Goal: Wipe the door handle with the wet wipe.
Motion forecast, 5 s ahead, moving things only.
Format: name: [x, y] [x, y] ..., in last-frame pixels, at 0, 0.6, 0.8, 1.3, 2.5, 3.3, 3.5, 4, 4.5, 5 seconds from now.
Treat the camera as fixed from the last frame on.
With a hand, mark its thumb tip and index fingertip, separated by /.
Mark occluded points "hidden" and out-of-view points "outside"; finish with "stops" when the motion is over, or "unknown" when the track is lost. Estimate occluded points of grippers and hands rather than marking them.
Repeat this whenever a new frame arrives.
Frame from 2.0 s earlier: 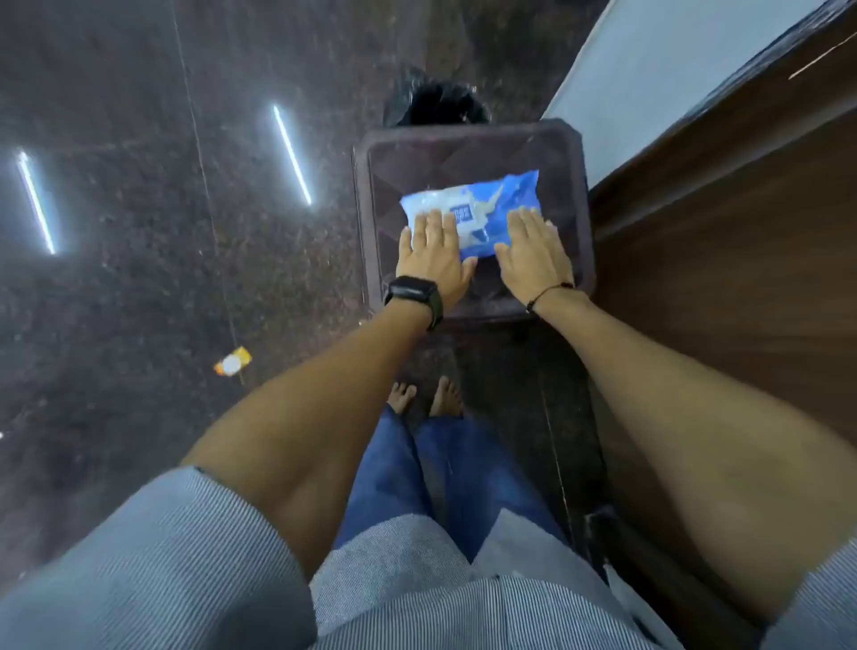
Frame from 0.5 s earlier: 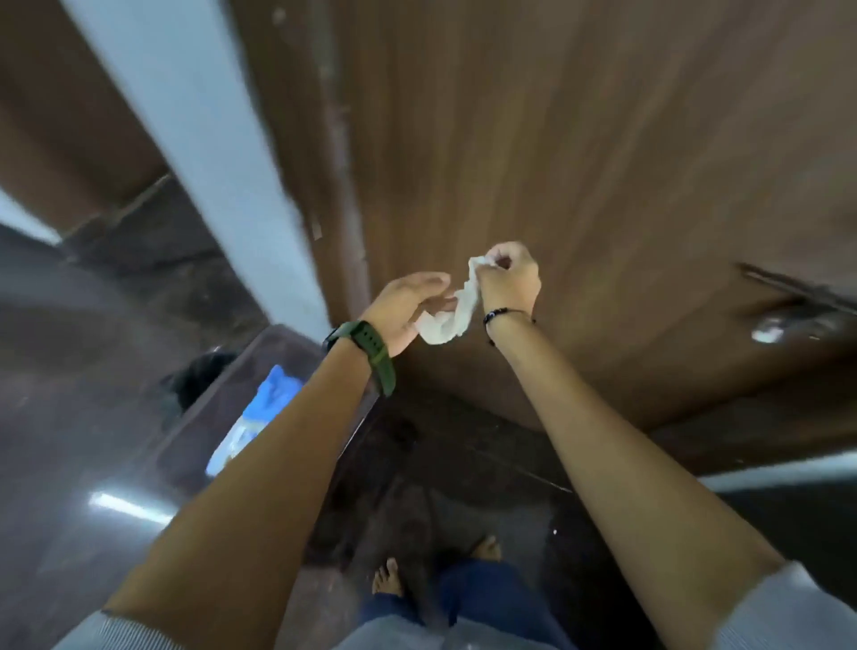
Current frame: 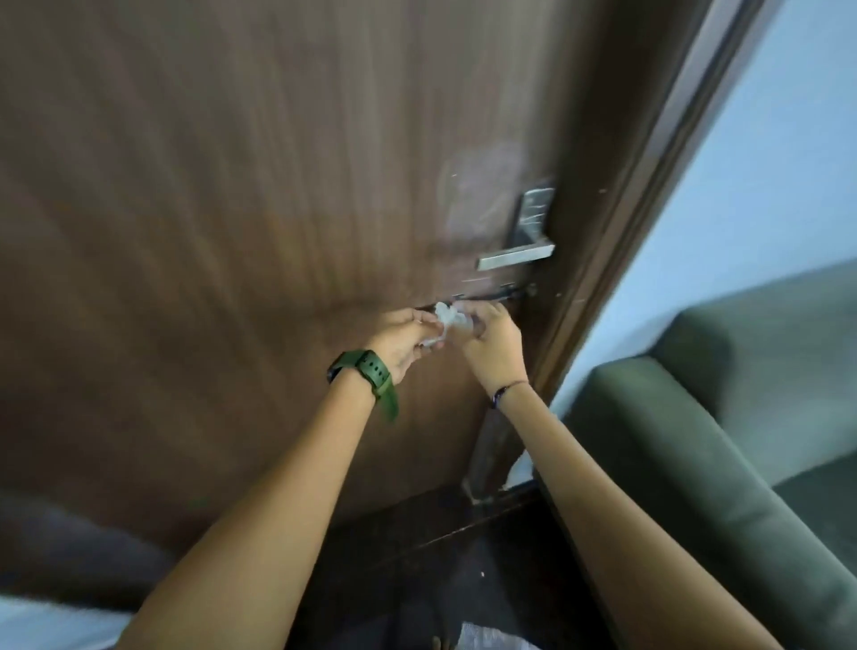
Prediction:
white wet wipe: [451, 319] [535, 218] [535, 225] [532, 224] [524, 231] [541, 236] [541, 238] [546, 237] [548, 237] [521, 247]
left hand: [440, 335]/[439, 326] [481, 259]/[486, 259] stops
right hand: [453, 325]/[451, 314] [539, 233]/[530, 237] [544, 250]/[532, 254] [545, 235]/[531, 235] [553, 252]/[522, 236] [543, 270]/[530, 236] [543, 259]/[543, 228] [546, 271]/[527, 229] [542, 260]/[537, 230] [555, 246]/[526, 248]

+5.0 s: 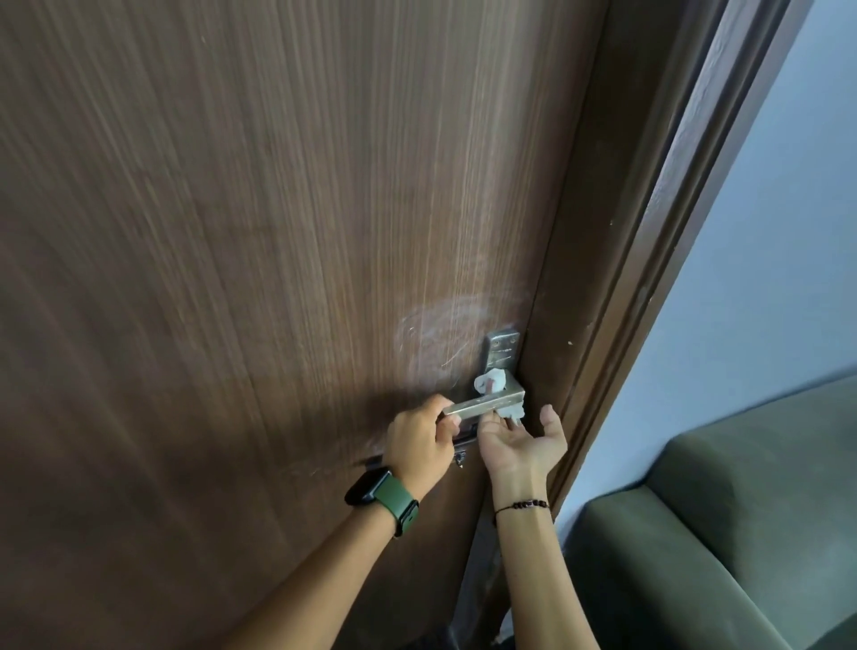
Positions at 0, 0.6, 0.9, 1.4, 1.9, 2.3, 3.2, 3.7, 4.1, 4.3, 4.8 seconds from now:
white wet wipe: [497, 390] [527, 417] [505, 384] [486, 380] [512, 393] [503, 380] [485, 389] [454, 401] [471, 413] [522, 404] [473, 421]
left hand: [450, 410]/[454, 408] [450, 412]/[452, 411] [450, 411]/[452, 409] [446, 416]/[454, 409] [446, 414]/[452, 409] [432, 441]/[448, 409] [437, 431]/[454, 399] [448, 421]/[465, 397] [436, 428]/[461, 396] [433, 429]/[460, 396] [427, 431]/[458, 396]
right hand: [532, 393]/[502, 388] [539, 416]/[540, 401] [513, 398]/[505, 380] [462, 418]/[453, 413] [531, 411]/[520, 392] [500, 412]/[487, 400] [498, 378]/[499, 367] [451, 434]/[451, 420] [472, 432]/[464, 432] [530, 415]/[517, 411] [472, 435]/[464, 425]

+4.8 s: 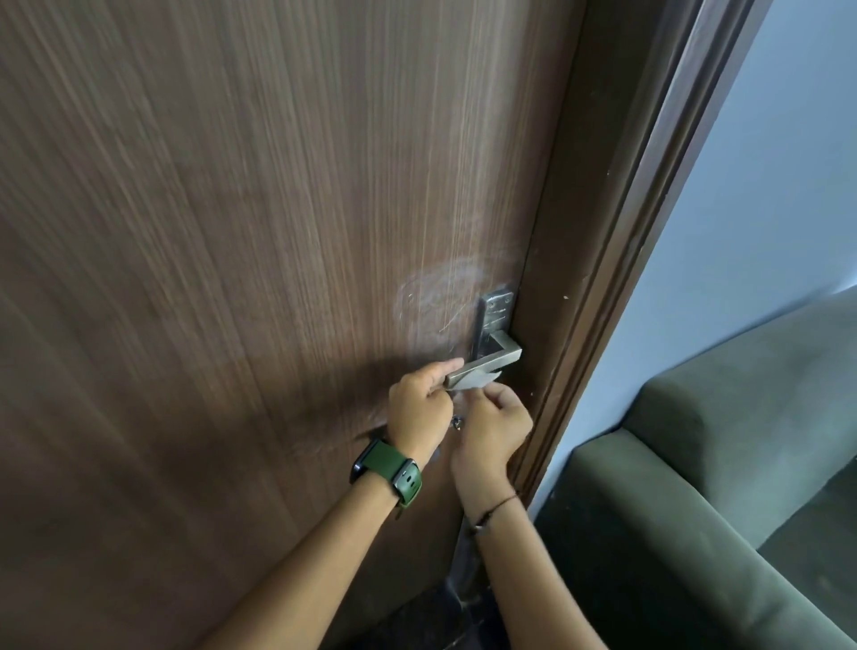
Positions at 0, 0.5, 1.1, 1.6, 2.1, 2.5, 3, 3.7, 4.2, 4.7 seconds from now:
white wet wipe: [475, 381] [476, 375] [456, 379] [453, 378] [454, 413] [466, 370] [526, 346] [494, 340] [492, 342] [505, 352]
left hand: [432, 395]/[459, 358] [399, 382]/[426, 352] [425, 380]/[446, 352] [428, 387]/[448, 355] [419, 394]/[446, 366] [452, 374]/[460, 356] stops
right hand: [474, 395]/[469, 385] [474, 382]/[471, 365] [449, 378]/[442, 364] [452, 374]/[436, 375] [445, 385]/[446, 396] [447, 403]/[440, 392] [519, 362]/[519, 351] [516, 333]/[505, 332] [517, 341]/[501, 332] [526, 350]/[507, 336]

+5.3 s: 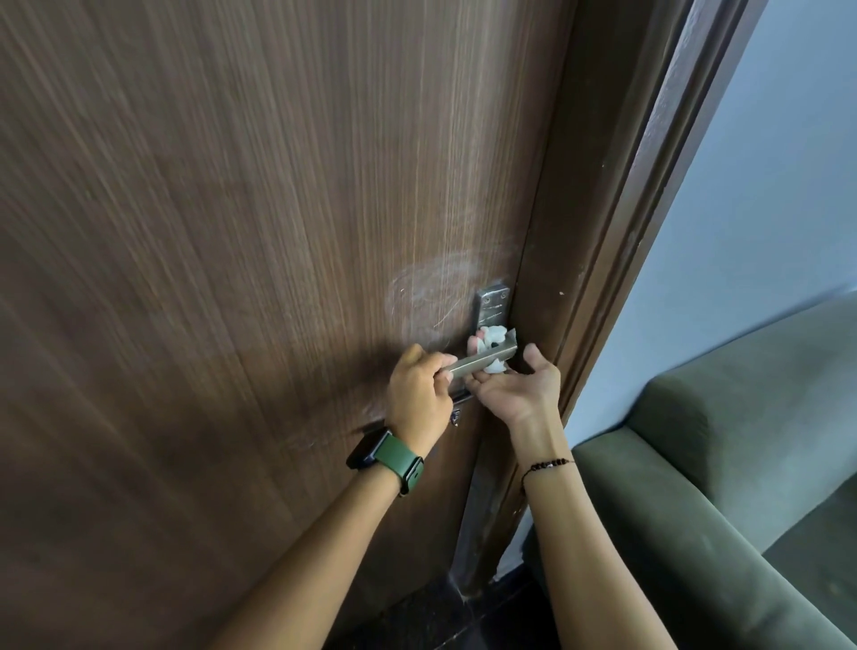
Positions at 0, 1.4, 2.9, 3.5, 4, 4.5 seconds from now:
white wet wipe: [491, 346] [455, 356] [494, 337] [491, 321] [492, 321] [489, 306]
left hand: [440, 369]/[451, 354] [419, 394]/[441, 370] [444, 378]/[443, 366] [437, 371]/[439, 361] stops
right hand: [518, 342]/[480, 336] [470, 367]/[461, 355] [513, 338]/[504, 335] [508, 321]/[504, 318] [506, 321]/[494, 330] [499, 311]/[491, 322]

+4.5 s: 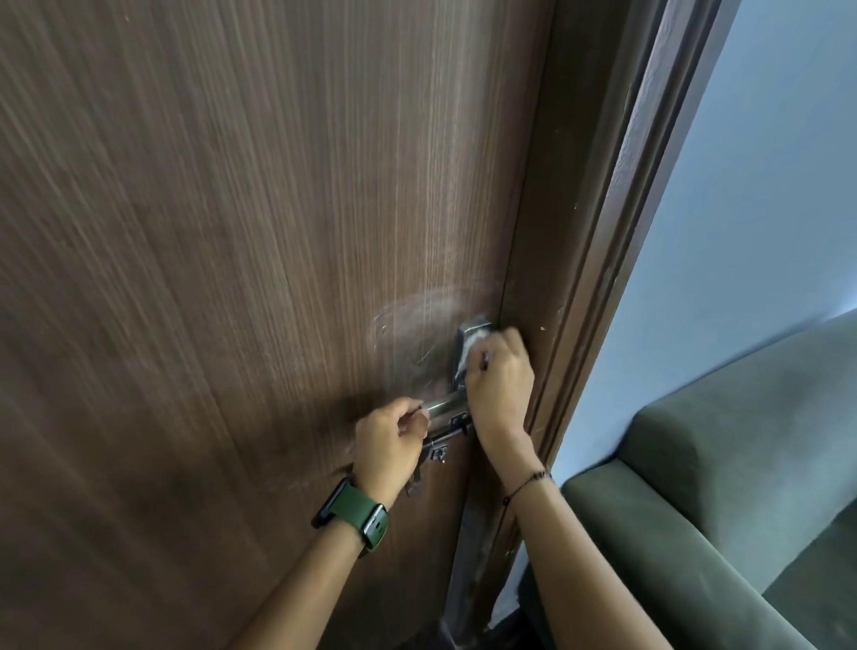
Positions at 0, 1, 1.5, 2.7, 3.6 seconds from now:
white wet wipe: [473, 343] [475, 340] [456, 347] [465, 340] [469, 344]
right hand: [482, 348]/[475, 359] [489, 338]/[482, 334] [466, 342]/[459, 336] [476, 336]/[469, 330] [497, 350]/[471, 347]

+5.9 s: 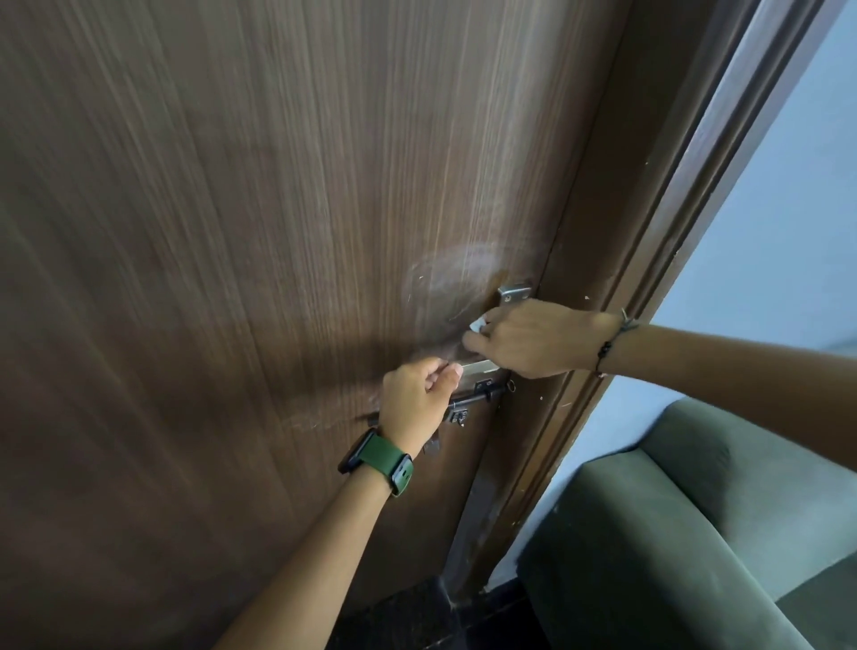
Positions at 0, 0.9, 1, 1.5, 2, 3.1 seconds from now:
white wet wipe: [478, 326] [504, 320] [500, 313] [523, 310] [513, 334] [515, 371]
right hand: [487, 339]/[473, 337] [511, 323]/[516, 323] [501, 311]/[524, 317] [533, 309]/[532, 295] [531, 329]/[515, 344] [505, 360]/[503, 361]

